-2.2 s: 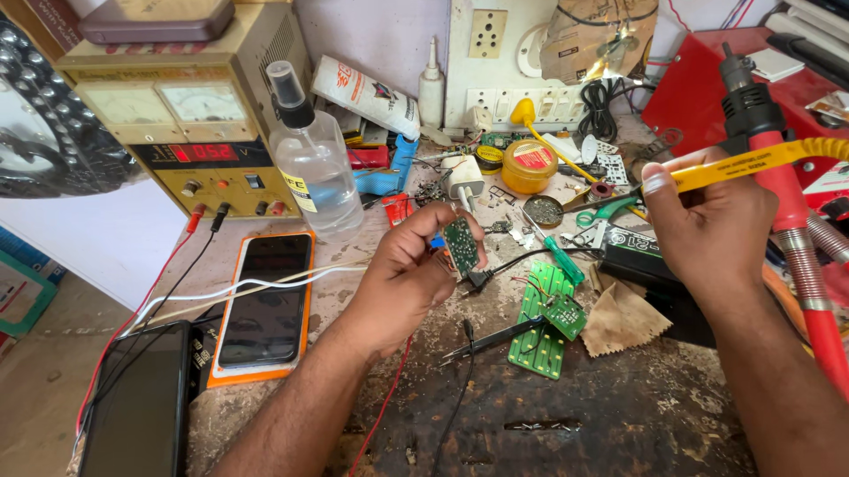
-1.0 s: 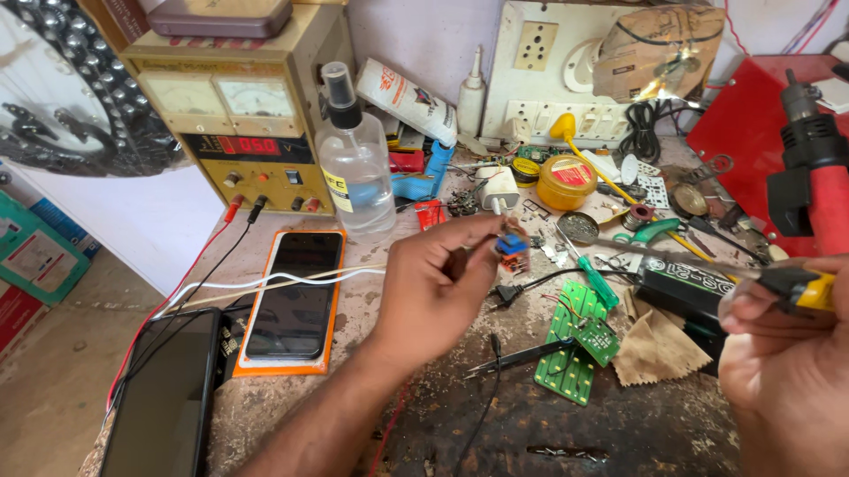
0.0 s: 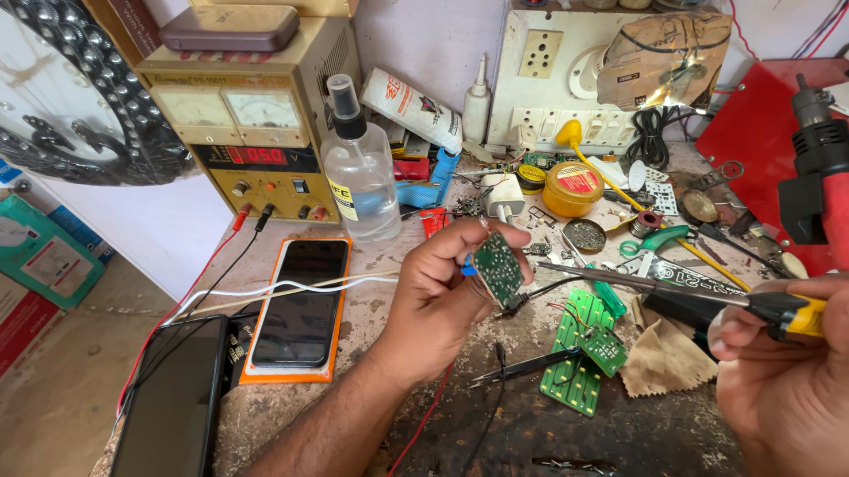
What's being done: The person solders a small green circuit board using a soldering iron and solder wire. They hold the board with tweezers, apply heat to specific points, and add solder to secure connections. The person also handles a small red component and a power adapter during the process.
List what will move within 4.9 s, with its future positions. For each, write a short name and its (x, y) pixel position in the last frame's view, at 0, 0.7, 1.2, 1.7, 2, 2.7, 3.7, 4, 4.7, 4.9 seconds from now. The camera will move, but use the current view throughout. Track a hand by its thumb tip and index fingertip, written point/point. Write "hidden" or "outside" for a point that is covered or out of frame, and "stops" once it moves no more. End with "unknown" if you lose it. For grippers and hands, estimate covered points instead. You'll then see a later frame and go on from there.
yellow soldering iron: (783, 313) (755, 322) (730, 297) (727, 305) (725, 300) (783, 295) (680, 321) (654, 365) (666, 306) (663, 296)
small green circuit board with blue component: (497, 269) (502, 275) (503, 271) (491, 258) (502, 268) (496, 258) (579, 324) (573, 327) (578, 308) (590, 322)
left hand: (504, 282)/(516, 244) (504, 285)/(506, 240) (496, 266)/(517, 234) (496, 265)/(508, 224) (490, 264)/(505, 229) (491, 253)/(501, 216) (552, 299)/(547, 301) (550, 306)/(553, 306) (556, 297)/(564, 296) (557, 305)/(569, 311)
right hand: (840, 326)/(788, 328) (820, 337)/(764, 331) (772, 275)/(738, 302) (779, 290)/(737, 307) (780, 284)/(723, 308) (774, 320)/(767, 302) (612, 383)/(656, 347) (625, 392)/(609, 343) (556, 363)/(636, 329) (565, 352)/(636, 308)

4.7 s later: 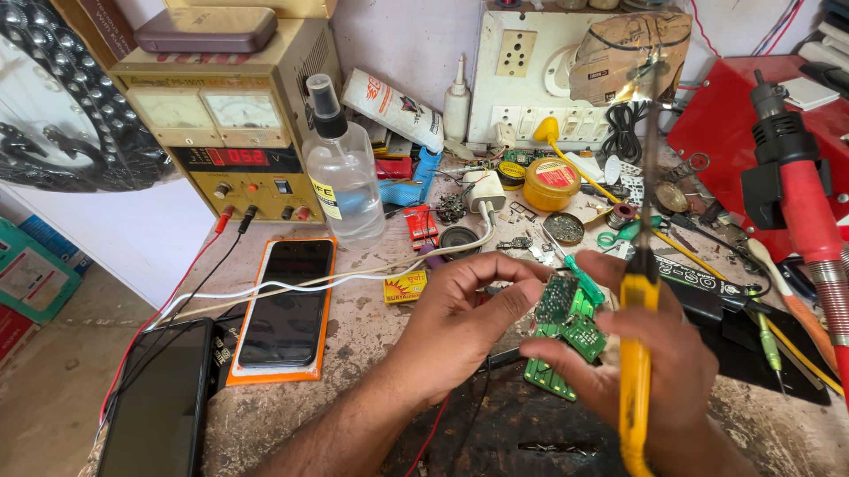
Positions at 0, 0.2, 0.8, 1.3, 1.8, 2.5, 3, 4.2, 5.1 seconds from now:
yellow soldering iron: (638, 294) (636, 285) (758, 330) (731, 331) (721, 326) (729, 319) (727, 326) (721, 309) (724, 298)
small green circuit board with blue component: (556, 299) (568, 313) (506, 259) (502, 265) (502, 268) stops
left hand: (535, 290)/(543, 289) (536, 298)/(548, 303) (481, 247)/(486, 252) (480, 249)/(483, 261) (482, 251)/(488, 263) (487, 250)/(488, 260) (487, 249)/(487, 262) (482, 249)/(495, 260) (484, 253)/(491, 266)
right hand: (537, 354)/(611, 317) (545, 343)/(611, 298) (722, 349)/(771, 309) (778, 343)/(767, 319) (743, 340)/(723, 327) (759, 332)/(741, 330) (764, 347)/(756, 337) (772, 321)/(735, 321) (766, 295)/(751, 303)

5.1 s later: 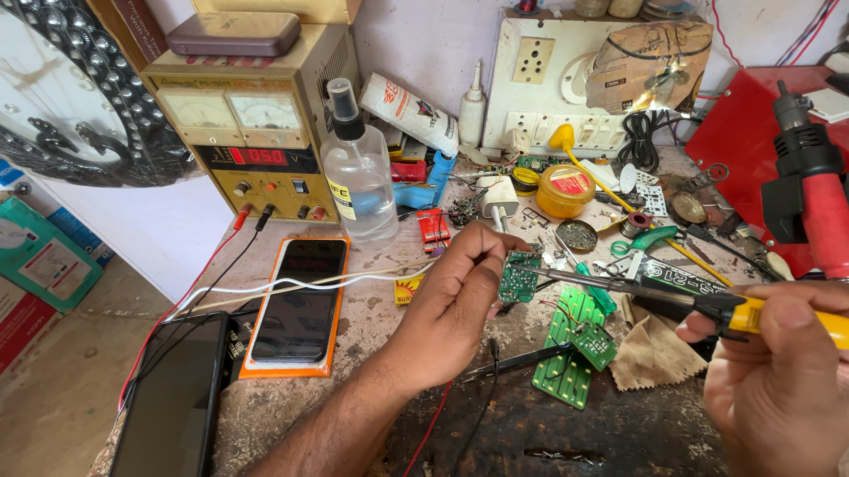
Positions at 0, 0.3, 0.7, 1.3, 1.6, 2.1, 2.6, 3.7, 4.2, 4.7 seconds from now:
yellow soldering iron: (743, 314) (745, 311) (743, 332) (727, 273) (710, 270) (659, 296) (649, 297) (699, 331) (723, 334) (749, 191)
small green circuit board with blue component: (519, 278) (521, 284) (519, 281) hidden hidden hidden (478, 282) stops
small green circuit board with red capacitor and colored wires: (594, 344) (594, 344) (594, 344) (594, 344) (594, 344) (594, 344) (594, 344) (594, 344) (594, 345) (590, 252)
left hand: (498, 260)/(505, 272) (499, 266)/(502, 277) (493, 264)/(507, 268) (473, 260)/(471, 252) (511, 264)/(512, 268) (566, 323)/(573, 327) (561, 326)/(564, 326) (535, 303)/(538, 267) (590, 381)/(571, 304) (539, 242)/(580, 260)
right hand: (786, 313)/(770, 320) (777, 308)/(766, 322) (790, 339)/(768, 339) (753, 295)/(759, 282) (671, 289)/(678, 271) (596, 338)/(638, 316) (586, 332)/(627, 318) (640, 365)/(679, 350) (655, 365)/(712, 348) (665, 254)/(745, 218)

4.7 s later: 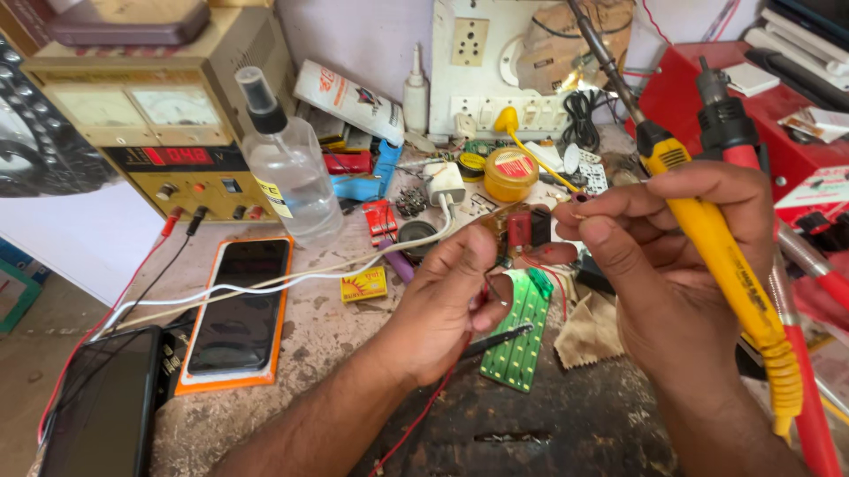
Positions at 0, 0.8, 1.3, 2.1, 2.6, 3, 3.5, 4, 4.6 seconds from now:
yellow soldering iron: (670, 162) (648, 190) (668, 182) (676, 198) (697, 189) (632, 192) (616, 189) (604, 191) (603, 193)
small green circuit board with red capacitor and colored wires: (517, 232) (524, 250) (538, 240) (553, 249) (537, 235) (541, 255) (537, 250) (536, 254) (531, 257)
left hand: (480, 225)/(525, 240) (472, 236)/(547, 257) (537, 273)/(534, 222) (534, 280)/(526, 193) (516, 262)/(523, 218) (515, 251)/(512, 265) (553, 278)/(523, 274) (561, 282)/(533, 214) (553, 289)/(524, 233)
right hand: (598, 229)/(669, 189) (575, 242)/(634, 211) (596, 235)/(660, 201) (597, 249)/(666, 219) (619, 244)/(683, 223) (586, 241)/(630, 207) (588, 229)/(620, 191) (585, 232)/(614, 191) (586, 233)/(611, 194)

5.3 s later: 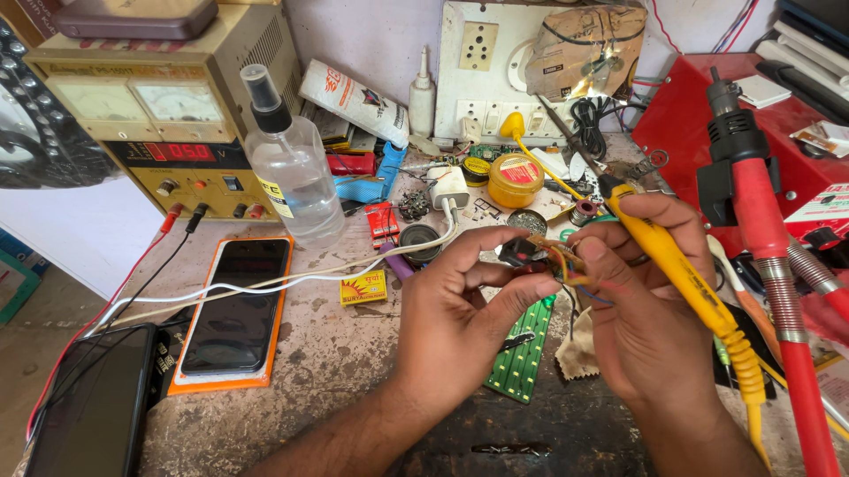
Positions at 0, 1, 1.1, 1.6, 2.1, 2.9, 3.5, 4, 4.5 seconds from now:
yellow soldering iron: (625, 201) (657, 207) (657, 201) (631, 218) (608, 223) (590, 242) (620, 223) (612, 218) (614, 243)
small green circuit board with red capacitor and colored wires: (537, 257) (540, 246) (543, 238) (532, 241) (522, 249) (513, 256) (516, 252) (506, 261) (513, 259)
left hand: (545, 286)/(525, 235) (528, 290)/(512, 198) (533, 277)/(527, 194) (528, 277)/(520, 219) (523, 281)/(524, 243) (520, 283)/(523, 249) (515, 277)/(508, 200) (533, 278)/(535, 271) (535, 288)/(538, 276)
right hand: (594, 250)/(632, 206) (592, 260)/(654, 228) (595, 255)/(652, 223) (569, 268)/(620, 230) (559, 272)/(596, 236) (539, 280)/(575, 249) (558, 277)/(614, 231) (556, 273)/(610, 234) (551, 275)/(585, 258)

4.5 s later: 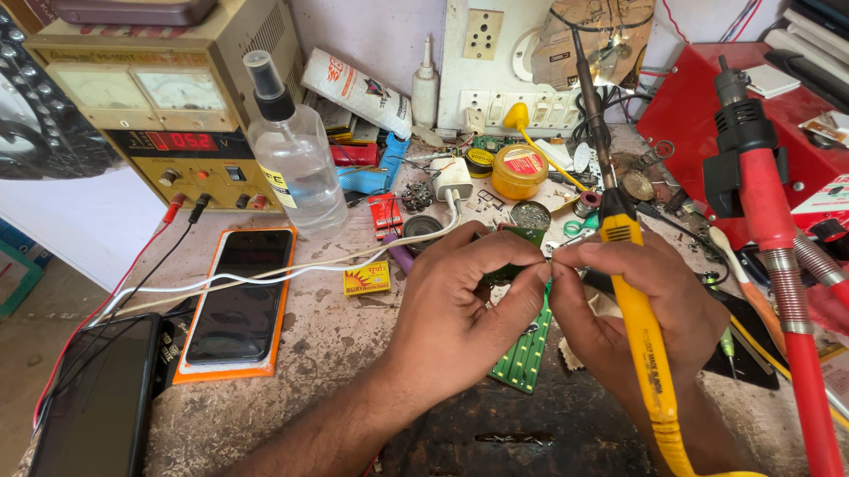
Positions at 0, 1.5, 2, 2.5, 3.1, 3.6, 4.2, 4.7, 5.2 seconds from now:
yellow soldering iron: (620, 233) (623, 207) (590, 220) (576, 227) (565, 235) (599, 210) (600, 201) (586, 204) (517, 252)
small green circuit board with red capacitor and colored wires: (517, 249) (523, 240) (517, 273) (513, 270) (507, 271) (511, 262) (516, 263) (511, 258) (477, 283)
left hand: (539, 279)/(543, 267) (527, 261)/(504, 191) (517, 285)/(533, 257) (507, 283)/(515, 271) (515, 299)/(520, 268) (519, 292)/(515, 262) (529, 287)/(538, 264) (508, 242)/(520, 244) (443, 267)/(433, 254)
right hand: (555, 266)/(590, 248) (560, 267)/(616, 225) (549, 273)/(579, 240) (549, 283)/(570, 249) (537, 291)/(555, 250) (561, 267)/(593, 224) (565, 265)/(595, 215) (537, 284)/(565, 222) (489, 316)/(499, 250)

